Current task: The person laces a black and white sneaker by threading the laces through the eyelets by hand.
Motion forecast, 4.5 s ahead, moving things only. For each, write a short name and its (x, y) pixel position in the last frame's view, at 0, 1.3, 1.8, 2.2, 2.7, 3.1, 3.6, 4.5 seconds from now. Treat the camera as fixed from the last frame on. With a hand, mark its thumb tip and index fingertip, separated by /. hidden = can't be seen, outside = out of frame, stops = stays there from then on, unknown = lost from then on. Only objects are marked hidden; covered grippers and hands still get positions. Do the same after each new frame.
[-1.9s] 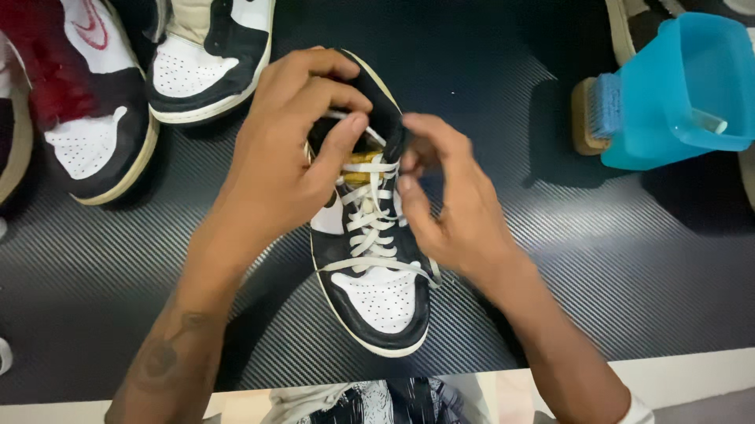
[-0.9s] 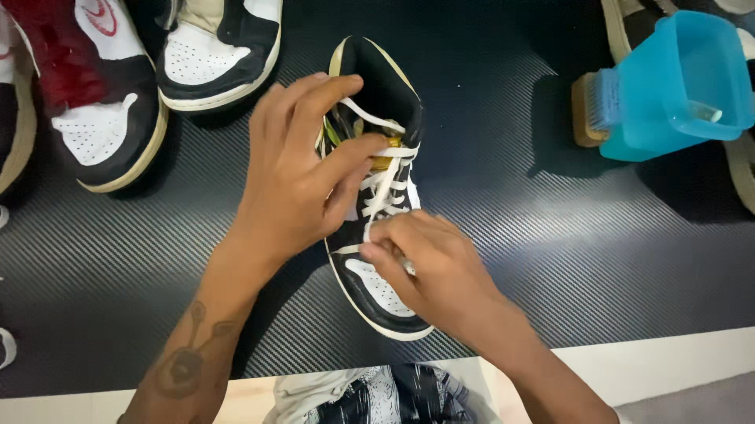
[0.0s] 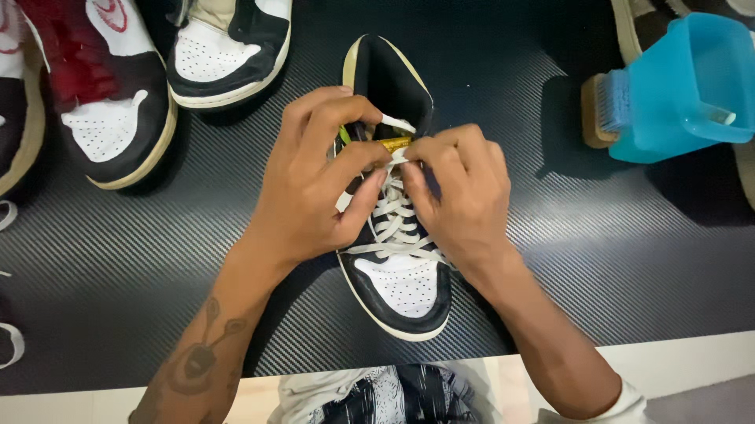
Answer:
left hand: (383, 164)/(381, 156) (386, 179)/(344, 194) (378, 247)/(375, 249) (296, 226)/(280, 229) (391, 158)/(388, 150) (389, 130)/(380, 150) (397, 157)/(383, 151) (393, 146)/(391, 131)
right hand: (410, 155)/(414, 154) (420, 169)/(427, 166) (401, 188)/(382, 162) (406, 227)/(410, 225) (442, 244)/(411, 209) (409, 167)/(413, 127) (416, 155)/(415, 135) (420, 143)/(410, 135)

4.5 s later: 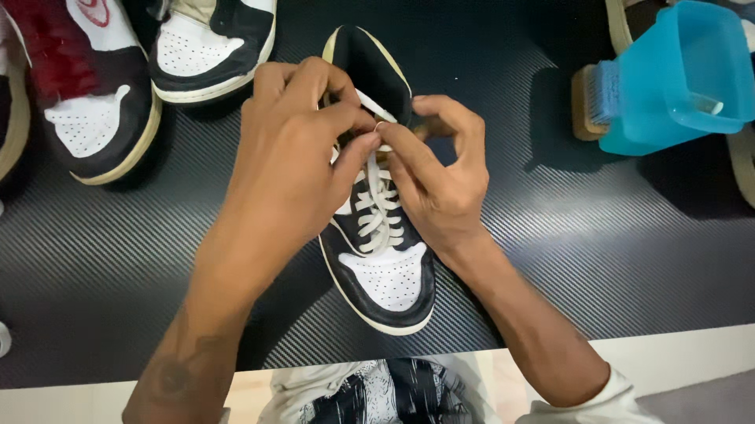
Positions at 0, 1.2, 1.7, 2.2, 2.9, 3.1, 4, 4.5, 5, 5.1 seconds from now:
white shoelace: (377, 184) hidden (367, 194) (373, 190) (369, 192) (353, 187) (344, 193) (333, 193) (362, 191) (359, 188)
right hand: (397, 134)/(386, 126) (406, 169)/(385, 141) (371, 223)/(369, 214) (411, 168)/(425, 135) (399, 197)/(387, 156) (358, 225)/(352, 206) (405, 226)/(410, 231) (347, 218)/(352, 200) (368, 213)/(376, 207) (360, 217)/(370, 209)

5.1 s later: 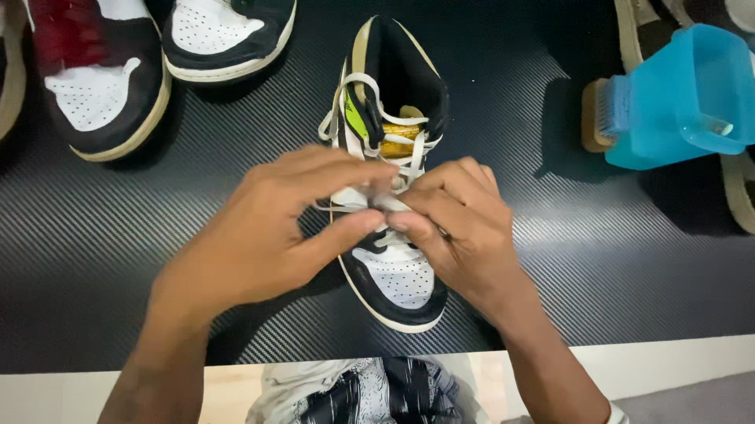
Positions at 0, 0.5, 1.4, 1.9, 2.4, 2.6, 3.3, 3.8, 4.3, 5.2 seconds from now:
white shoelace: (396, 186) (399, 176) (396, 187) (393, 181) (401, 177) (402, 175) (403, 177) (403, 176) (391, 176) (382, 178)
left hand: (362, 211)/(395, 177) (350, 146)/(370, 68) (343, 96)/(355, 77) (297, 78)/(292, 94) (370, 121)/(382, 100) (371, 125)/(380, 118) (382, 135)/(395, 124) (390, 126)/(392, 132) (300, 101)/(299, 116) (307, 127)/(305, 130)
right hand: (395, 216)/(400, 207) (403, 176)/(405, 184) (467, 128)/(433, 74) (445, 128)/(433, 92) (431, 145)/(446, 132) (425, 146)/(427, 132) (438, 143)/(431, 139) (429, 139)/(448, 122) (436, 139)/(445, 124) (452, 153)/(457, 140)

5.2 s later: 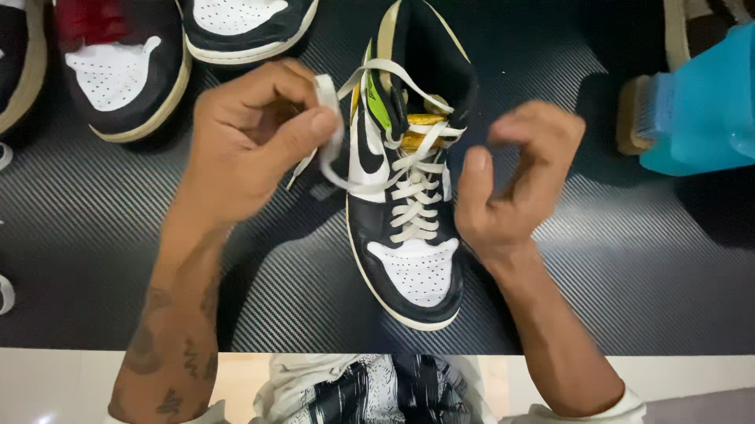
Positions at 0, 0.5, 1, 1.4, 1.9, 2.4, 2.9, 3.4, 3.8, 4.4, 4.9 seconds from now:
white shoelace: (407, 174) (399, 157) (416, 164) (425, 164) (407, 178) (398, 171) (408, 174) (411, 170) (414, 170) (419, 172) (418, 177)
left hand: (331, 116)/(328, 119) (350, 127)/(343, 131) (328, 86)/(305, 53) (427, 167)/(424, 140) (344, 122)/(348, 117) (365, 120)/(368, 125) (364, 120)/(367, 128) (363, 114)/(364, 113) (370, 114)/(371, 119) (385, 124)/(386, 121) (382, 118)/(382, 116)
right hand: (482, 150)/(489, 136) (377, 184)/(392, 165) (429, 177)/(443, 174) (455, 156)/(452, 143) (404, 119)/(421, 94) (407, 104)/(404, 119) (405, 108)/(405, 121) (425, 95)/(403, 112) (422, 102)/(405, 114) (414, 120)/(408, 114) (408, 118)/(407, 108)

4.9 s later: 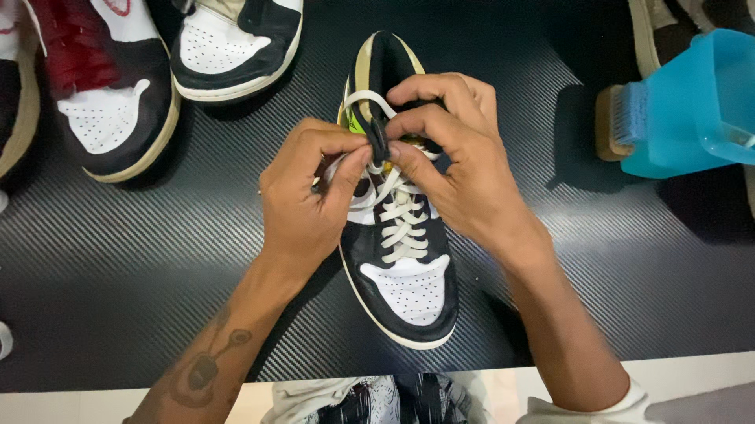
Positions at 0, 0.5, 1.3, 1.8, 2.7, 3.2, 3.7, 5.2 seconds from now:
white shoelace: (401, 200) (403, 203) (405, 203) (403, 203) (402, 195) (403, 178) (402, 184) (398, 185)
left hand: (362, 147)/(362, 145) (365, 144)/(356, 148) (362, 146)/(361, 147) (357, 142)/(382, 107) (366, 159)/(370, 135) (369, 162)/(372, 132) (334, 176)/(371, 132) (380, 151)/(374, 118)
right hand: (388, 145)/(386, 136) (394, 147)/(389, 135) (397, 146)/(391, 139) (394, 146)/(391, 141) (413, 131)/(414, 125) (556, 95)/(564, 57) (459, 98)/(458, 97) (475, 87)/(474, 86)

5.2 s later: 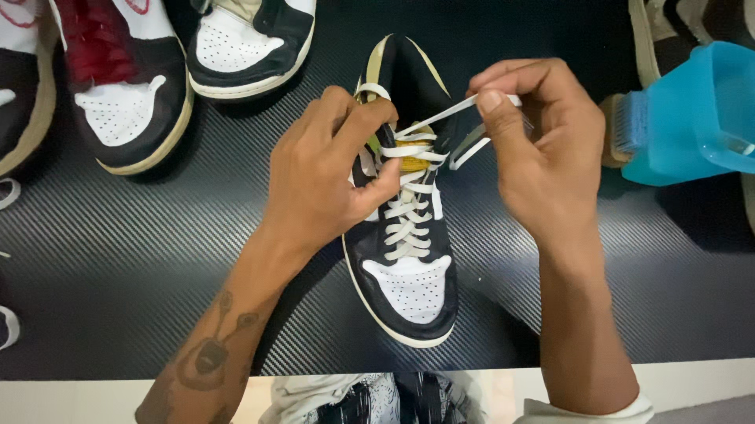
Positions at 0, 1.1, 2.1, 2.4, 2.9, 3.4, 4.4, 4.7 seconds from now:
black and white sneaker with yellow tongue tag: (401, 194) (404, 194) (416, 191) (412, 202) (411, 206) (413, 208) (394, 215) (391, 220)
white shoelace: (408, 183) (411, 182) (421, 182) (419, 190) (419, 195) (418, 206) (402, 210) (398, 220)
left hand: (392, 150)/(387, 117) (372, 105)/(376, 75) (378, 42)/(369, 55) (375, 42)/(370, 61) (400, 57)/(397, 70) (385, 79)/(390, 89) (393, 113)/(400, 128) (390, 116)/(401, 135)
right hand: (485, 89)/(485, 88) (444, 121)/(440, 89) (453, 101)/(458, 103) (475, 118)/(467, 125) (468, 104)/(462, 106) (440, 159)/(435, 148) (429, 155)/(432, 173) (411, 174)/(416, 167)

